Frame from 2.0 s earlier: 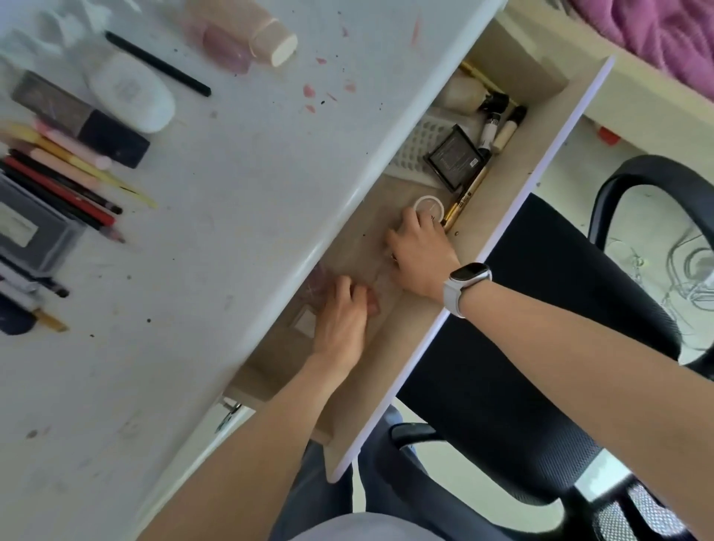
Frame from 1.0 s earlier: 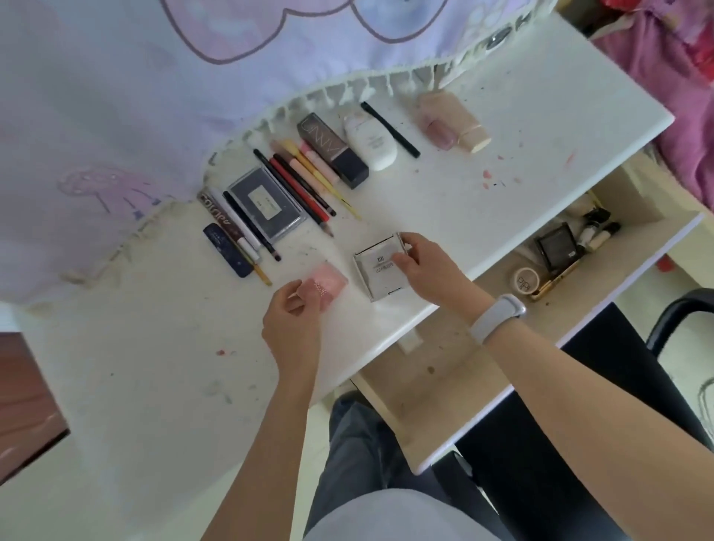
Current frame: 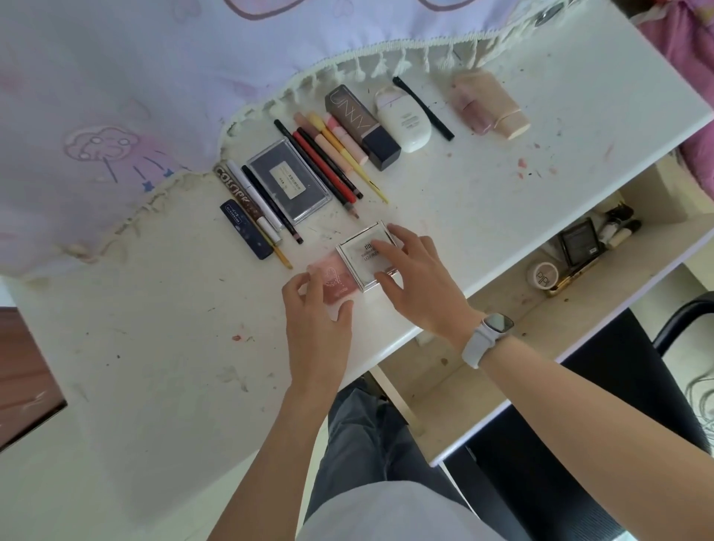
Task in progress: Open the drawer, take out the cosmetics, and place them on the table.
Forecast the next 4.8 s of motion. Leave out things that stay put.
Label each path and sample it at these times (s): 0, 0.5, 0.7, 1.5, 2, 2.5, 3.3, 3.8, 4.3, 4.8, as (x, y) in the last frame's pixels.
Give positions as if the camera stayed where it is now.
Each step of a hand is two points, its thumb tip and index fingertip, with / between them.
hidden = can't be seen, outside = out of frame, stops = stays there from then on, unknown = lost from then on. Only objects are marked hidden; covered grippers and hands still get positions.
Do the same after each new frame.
small clear case of white eyeshadow: (425, 337) (425, 337) (425, 337) (436, 353) (444, 364) (444, 214) (427, 202) (421, 202) stops
brown eyeshadow in clear square case: hidden hidden hidden (443, 320) (466, 340) (483, 226) (463, 194) (455, 184) stops
left hand: (346, 296)/(321, 266) (374, 319)/(362, 291) (444, 373)/(452, 356) (418, 359)/(422, 351) (444, 359)/(446, 342) (444, 197)/(435, 201) (429, 234)/(429, 208) (504, 270)/(515, 254) (550, 278)/(548, 254) (539, 290)/(541, 275)
right hand: (379, 269)/(373, 237) (452, 291)/(442, 280) (494, 337)/(485, 324) (452, 316)/(450, 292) (471, 335)/(468, 331) (506, 213)/(495, 208) (481, 221)/(471, 196) (546, 265)/(534, 250) (567, 249)/(600, 228) (605, 248)/(609, 236)

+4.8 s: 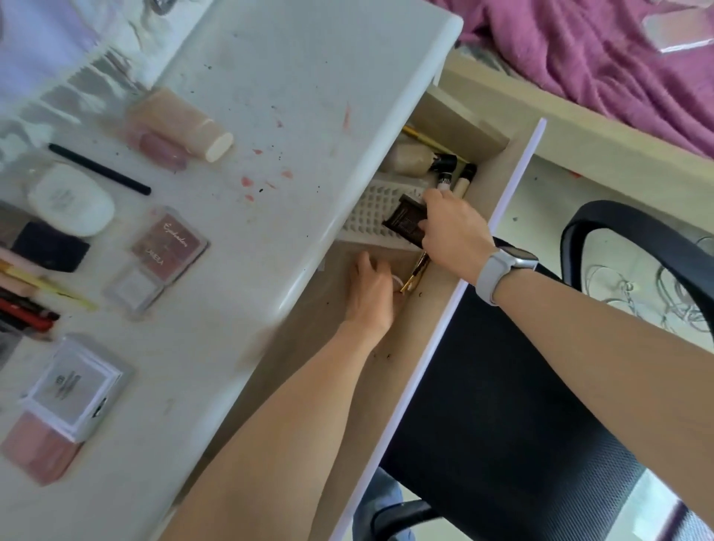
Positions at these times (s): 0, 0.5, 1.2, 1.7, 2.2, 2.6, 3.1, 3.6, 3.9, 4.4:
small round white compact: (394, 283) (376, 337) (312, 247) (236, 206) (233, 205) stops
black square compact: (408, 220) (405, 257) (378, 202) (278, 166) (262, 160) stops
gold tube and thin black brush: (416, 273) (416, 273) (416, 273) (416, 273) (416, 273) (416, 273) (428, 256) (417, 280) (416, 283) (396, 263)
pair of small concealer tubes with black caps: (456, 181) (456, 181) (456, 181) (456, 181) (456, 181) (456, 181) (456, 181) (449, 188) (446, 192) (446, 205)
left hand: (393, 293)/(388, 275) (380, 346)/(378, 310) (320, 271)/(296, 216) (258, 221)/(209, 187) (244, 224)/(221, 195) (333, 266)/(340, 241) (416, 277)/(423, 271) (418, 280)/(421, 281) (414, 286)/(422, 286) (391, 280)/(397, 281)
right hand: (425, 221)/(426, 204) (419, 256)/(424, 246) (409, 196)/(411, 171) (301, 150)/(305, 135) (302, 153)/(297, 118) (429, 225)/(419, 208) (469, 227)/(463, 227) (450, 205)/(443, 181) (445, 194)/(442, 184) (437, 215)/(433, 198)

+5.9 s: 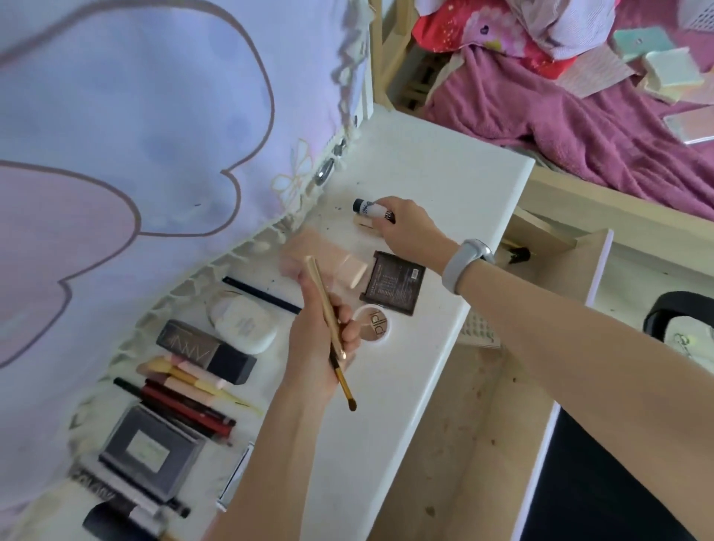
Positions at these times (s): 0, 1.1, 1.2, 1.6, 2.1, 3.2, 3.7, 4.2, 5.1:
gold tube and thin black brush: (329, 321) (317, 268) (322, 264) (359, 243) (377, 213) (368, 224) stops
pair of small concealer tubes with black caps: (373, 214) (349, 235) stops
clear false eyelash tray: (480, 329) (480, 329) (480, 329) (480, 329) (480, 329) (480, 329) (473, 316) (508, 316) (564, 335)
small white square case with black print: hidden hidden hidden hidden hidden hidden hidden (429, 357) (496, 415)
left hand: (305, 271)/(339, 303) (308, 250)/(318, 241) (315, 245)/(328, 235) (363, 230)/(373, 225) (376, 252)/(361, 221) (494, 315)/(497, 294) (456, 411)/(453, 362) (468, 420)/(469, 388) (498, 415)/(487, 404)
right hand: (376, 212)/(368, 206) (367, 268)/(362, 255) (384, 267)/(368, 253) (399, 240)/(387, 235) (404, 211)/(403, 212) (530, 274)/(518, 262) (467, 337)/(481, 284) (506, 307)/(521, 291) (586, 333)/(589, 330)

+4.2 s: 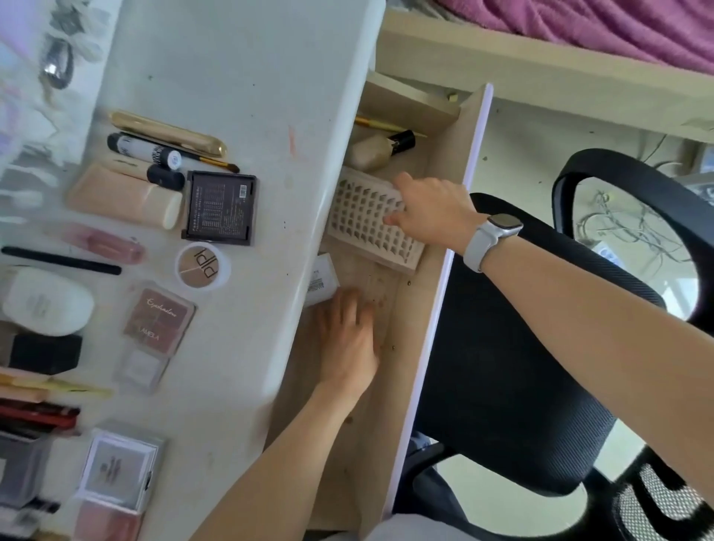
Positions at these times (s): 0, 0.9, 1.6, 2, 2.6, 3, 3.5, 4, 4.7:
clear false eyelash tray: (374, 219) (410, 227) outside outside outside outside stops
small white square case with black print: (321, 280) (370, 329) outside outside outside outside stops
beige foundation bottle with black cap: (377, 151) (377, 151) (377, 151) (377, 151) (377, 151) (377, 151) (377, 151) (377, 151) (384, 163)
left hand: (367, 334)/(366, 302) (369, 330)/(356, 322) outside outside outside outside (339, 395)/(338, 359) (390, 210)/(385, 161) (381, 182)/(363, 149)
right hand: (381, 208)/(399, 185) (442, 221)/(452, 216) outside outside outside outside (394, 342)/(381, 314) (453, 201)/(450, 155) (449, 199)/(460, 153)

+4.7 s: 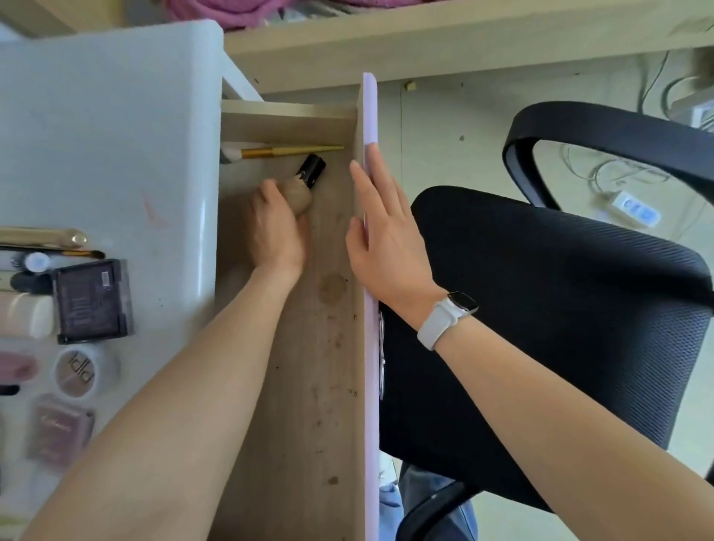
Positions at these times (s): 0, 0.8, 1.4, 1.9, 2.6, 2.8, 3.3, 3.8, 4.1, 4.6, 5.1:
wooden drawer with lilac front: (307, 329) (307, 329) (307, 329) (307, 329) (307, 329) (307, 329) (307, 329) (307, 329) (335, 339) (320, 346) (285, 300)
beige foundation bottle with black cap: (297, 190) (174, 210) (122, 266) outside outside outside outside outside stops
yellow-handled makeup brush: (279, 151) (265, 148) (253, 166) outside outside outside outside stops
left hand: (300, 210)/(271, 180) (195, 237)/(140, 204) (148, 283)/(108, 264) outside outside outside outside outside (385, 512)/(355, 482) outside/(338, 533) (270, 523)/(188, 499)
right hand: (359, 216)/(356, 160) (296, 171)/(285, 151) (263, 188)/(268, 190) outside outside outside outside (335, 484)/(337, 429) (359, 393)/(371, 370) (338, 389)/(348, 400) (264, 373)/(275, 378)

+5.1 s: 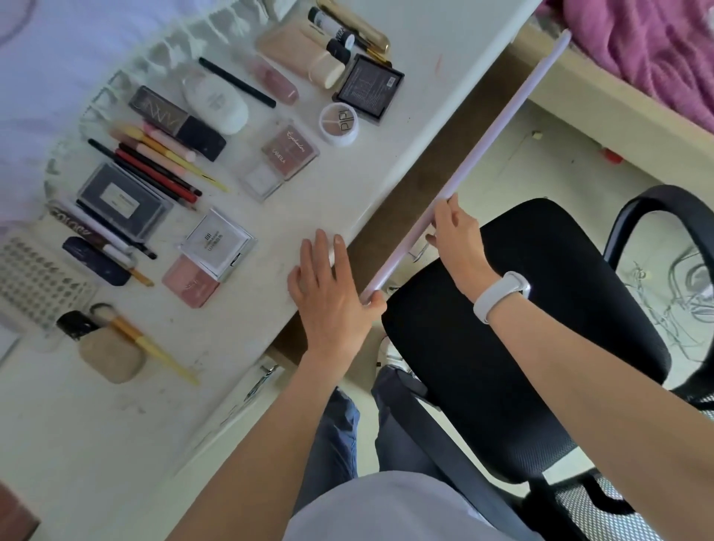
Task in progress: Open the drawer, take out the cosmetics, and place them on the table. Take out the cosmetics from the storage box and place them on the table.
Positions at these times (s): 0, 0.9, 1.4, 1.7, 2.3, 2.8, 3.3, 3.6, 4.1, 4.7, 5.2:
wooden drawer with lilac front: (446, 184) (381, 215) (381, 215) hidden hidden hidden hidden hidden hidden hidden hidden
left hand: (370, 293)/(335, 245) (374, 382)/(373, 343) outside outside outside outside outside outside outside outside outside
right hand: (441, 203)/(428, 216) (438, 385)/(429, 361) outside outside outside outside outside outside outside outside outside

